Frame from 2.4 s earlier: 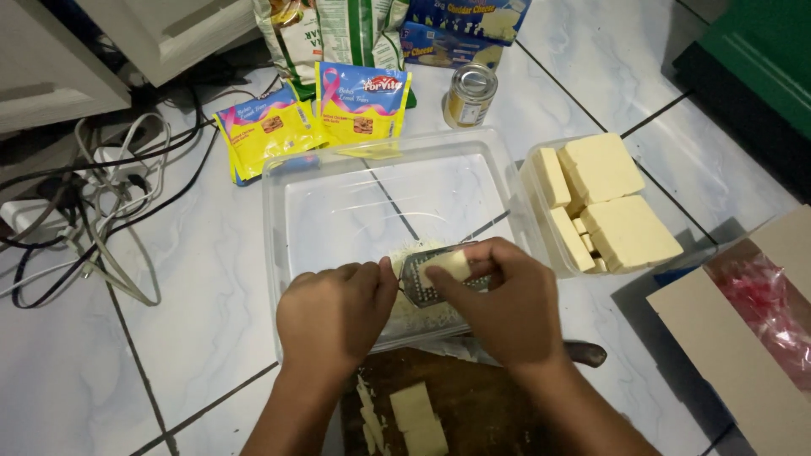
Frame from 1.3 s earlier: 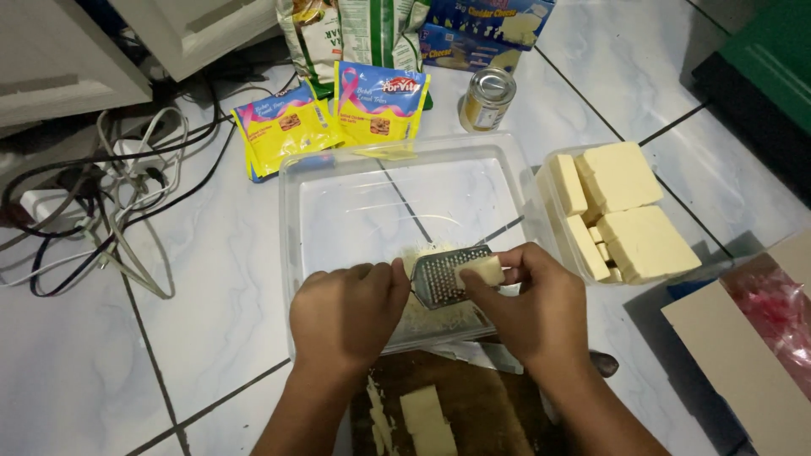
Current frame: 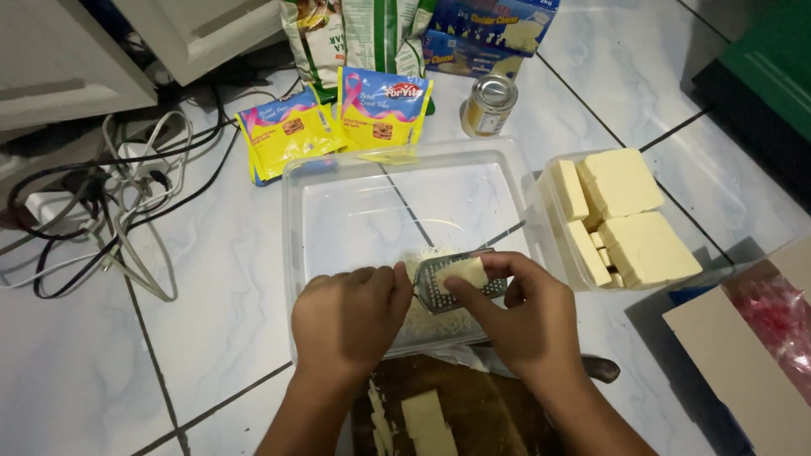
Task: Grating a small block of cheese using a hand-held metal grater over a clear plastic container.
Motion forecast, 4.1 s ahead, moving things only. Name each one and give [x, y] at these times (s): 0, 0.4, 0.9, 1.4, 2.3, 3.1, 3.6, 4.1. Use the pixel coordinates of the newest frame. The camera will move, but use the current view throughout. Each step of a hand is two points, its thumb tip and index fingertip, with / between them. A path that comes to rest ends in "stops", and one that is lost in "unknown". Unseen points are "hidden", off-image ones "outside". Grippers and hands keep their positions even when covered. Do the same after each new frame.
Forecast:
right hand: [452, 282]/[470, 265] [456, 298]/[467, 257] [450, 303]/[461, 260] [454, 308]/[460, 263] [465, 306]/[462, 275] [469, 296]/[475, 253] [464, 288]/[487, 260] [449, 293]/[468, 274]

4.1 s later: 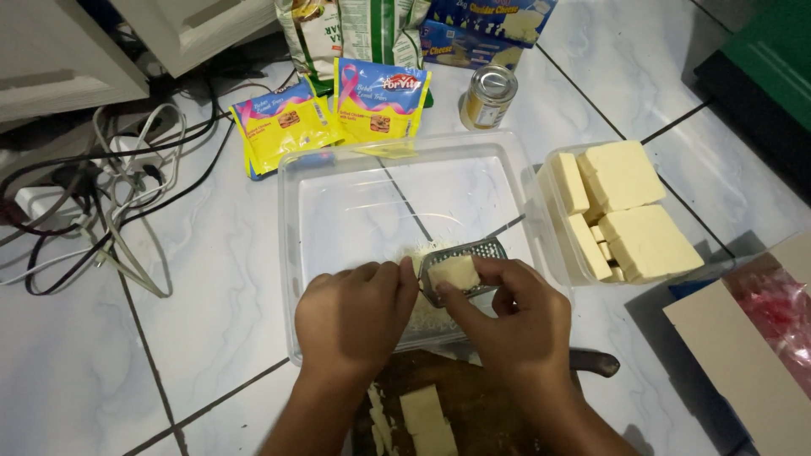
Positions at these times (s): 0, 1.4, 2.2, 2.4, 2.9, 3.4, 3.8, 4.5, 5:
small block of cheese: [454, 274] [467, 271] [498, 255] [505, 252] [462, 271] [454, 275] [475, 265] [500, 252] [457, 274]
left hand: [402, 260]/[385, 301] [400, 259]/[382, 298] [388, 256]/[371, 297] [388, 255]/[370, 300] [391, 259]/[374, 299] [395, 259]/[377, 298] [389, 257]/[371, 300] [382, 255]/[364, 303] [391, 260]/[375, 297]
right hand: [447, 288]/[467, 268] [457, 289]/[482, 271] [488, 261]/[507, 258] [495, 259]/[517, 254] [456, 285]/[478, 271] [448, 288]/[471, 272] [466, 275]/[482, 260] [492, 261]/[513, 257] [450, 288]/[475, 275]

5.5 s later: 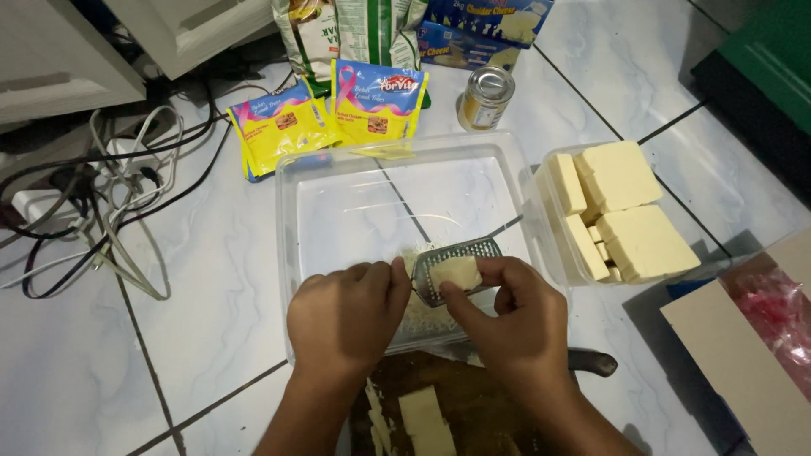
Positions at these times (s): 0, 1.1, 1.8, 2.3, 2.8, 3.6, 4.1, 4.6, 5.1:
small block of cheese: [455, 275] [458, 269] [487, 258] [460, 269] [458, 272] [474, 264] [503, 253] [482, 257] [451, 275]
right hand: [450, 289]/[472, 273] [453, 284]/[476, 269] [477, 265]/[493, 259] [454, 283]/[479, 268] [452, 284]/[479, 269] [468, 276]/[484, 264] [493, 259]/[514, 253] [473, 275]/[485, 257] [448, 290]/[466, 274]

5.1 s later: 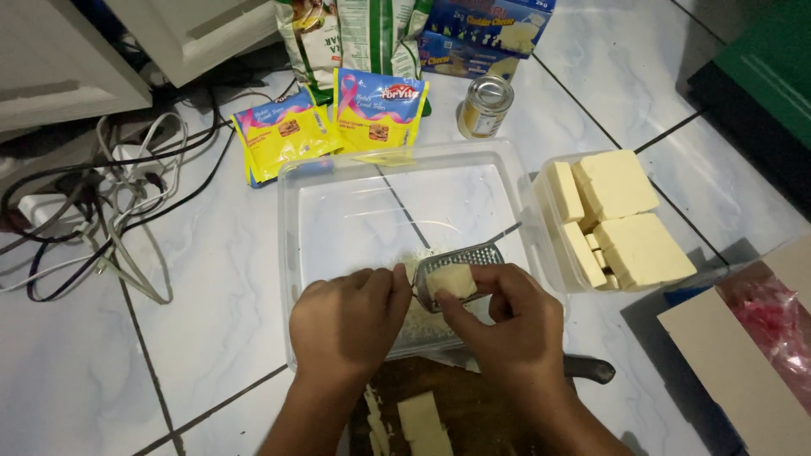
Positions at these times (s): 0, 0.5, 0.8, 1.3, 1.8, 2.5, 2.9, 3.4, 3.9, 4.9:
small block of cheese: [450, 281] [454, 281] [456, 280] [464, 275] [477, 271] [506, 255] [512, 254] [477, 264] [455, 276] [495, 257]
right hand: [447, 295]/[465, 280] [448, 294]/[474, 279] [450, 292]/[475, 281] [457, 287]/[482, 280] [468, 284]/[492, 275] [497, 264]/[515, 260] [501, 259]/[522, 262] [473, 289]/[486, 262] [451, 292]/[480, 279] [487, 267]/[511, 264]

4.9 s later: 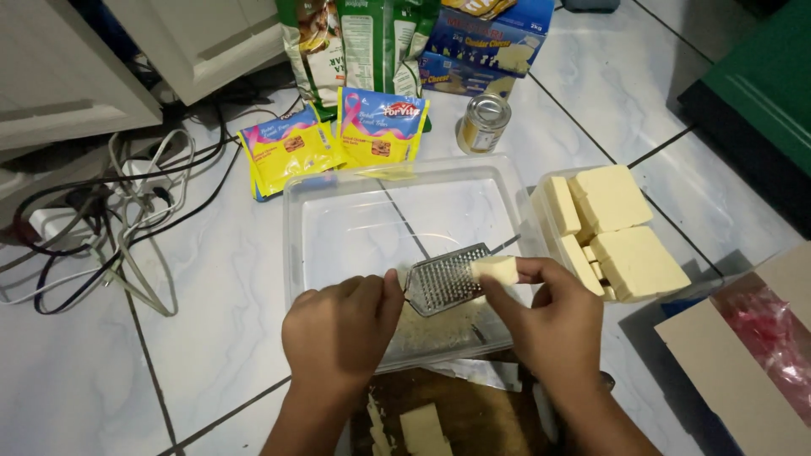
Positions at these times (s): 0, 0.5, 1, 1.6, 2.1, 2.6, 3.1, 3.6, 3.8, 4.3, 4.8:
small block of cheese: [494, 270] [511, 265] [451, 292] [454, 292] [459, 290] [469, 286] [477, 281] [496, 270] [496, 270] [516, 262] [455, 286]
right hand: [487, 280]/[510, 276] [504, 271]/[525, 268] [447, 307]/[474, 293] [449, 309]/[474, 292] [454, 304]/[478, 292] [464, 298]/[481, 285] [471, 293]/[488, 289] [487, 282]/[510, 272] [488, 280]/[509, 273] [507, 269]/[531, 258] [450, 301]/[471, 280]

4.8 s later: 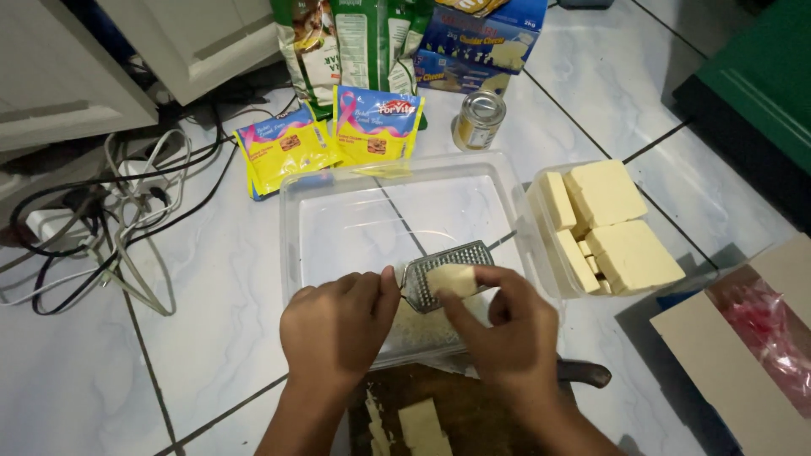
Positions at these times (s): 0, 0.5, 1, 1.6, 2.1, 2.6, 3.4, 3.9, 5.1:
small block of cheese: [451, 281] [447, 286] [461, 281] [501, 264] [473, 272] [450, 285] [462, 282] [494, 265] [449, 286]
right hand: [446, 296]/[467, 275] [443, 299]/[467, 291] [453, 295]/[473, 285] [493, 269]/[514, 269] [465, 289]/[481, 270] [446, 300]/[470, 288] [455, 294]/[475, 284] [487, 272]/[505, 271] [443, 302]/[464, 263]

